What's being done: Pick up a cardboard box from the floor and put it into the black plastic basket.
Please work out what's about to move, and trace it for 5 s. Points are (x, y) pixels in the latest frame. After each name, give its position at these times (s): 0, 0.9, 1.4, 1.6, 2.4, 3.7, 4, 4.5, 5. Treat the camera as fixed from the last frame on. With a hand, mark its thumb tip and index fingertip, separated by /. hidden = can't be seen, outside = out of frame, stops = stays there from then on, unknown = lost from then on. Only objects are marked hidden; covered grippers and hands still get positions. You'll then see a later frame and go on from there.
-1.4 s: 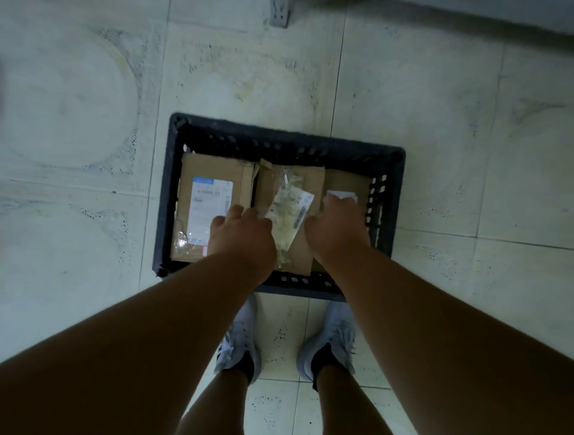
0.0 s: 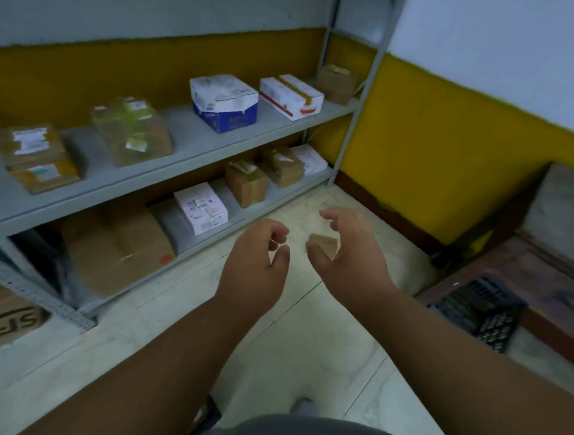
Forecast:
small brown cardboard box with white shipping label: (323, 245) (323, 245) (323, 245) (323, 245) (323, 176) (307, 153) (275, 207) (176, 349) (26, 402)
left hand: (287, 244)/(290, 234) (333, 148)/(334, 143) (322, 212)/(321, 210) (317, 234)/(312, 232) (317, 164)/(313, 165) (304, 148)/(291, 150) (297, 233)/(279, 221) outside/(158, 434) outside
right hand: (307, 243)/(319, 211) (340, 154)/(348, 144) (327, 216)/(334, 215) (324, 236)/(332, 232) (323, 175)/(331, 175) (314, 140)/(310, 134) (298, 209)/(283, 186) (209, 339)/(192, 312) (42, 364)/(48, 359)

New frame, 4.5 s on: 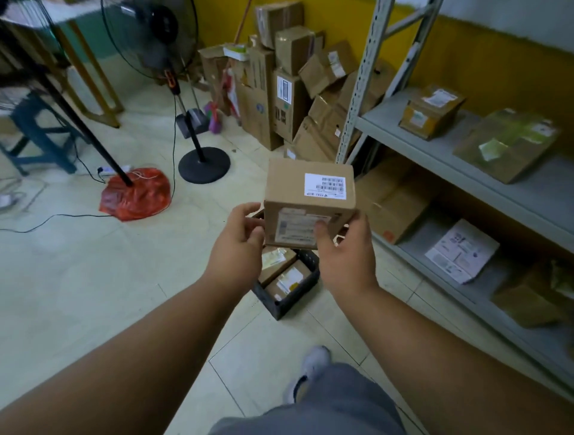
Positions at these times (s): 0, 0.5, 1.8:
small brown cardboard box with white shipping label: (309, 203) (279, 161) (291, 267)
left hand: (256, 228)/(263, 204) (249, 164)/(267, 141) (281, 259)/(285, 263)
right hand: (318, 220)/(334, 204) (295, 159)/(298, 162) (290, 265)/(302, 265)

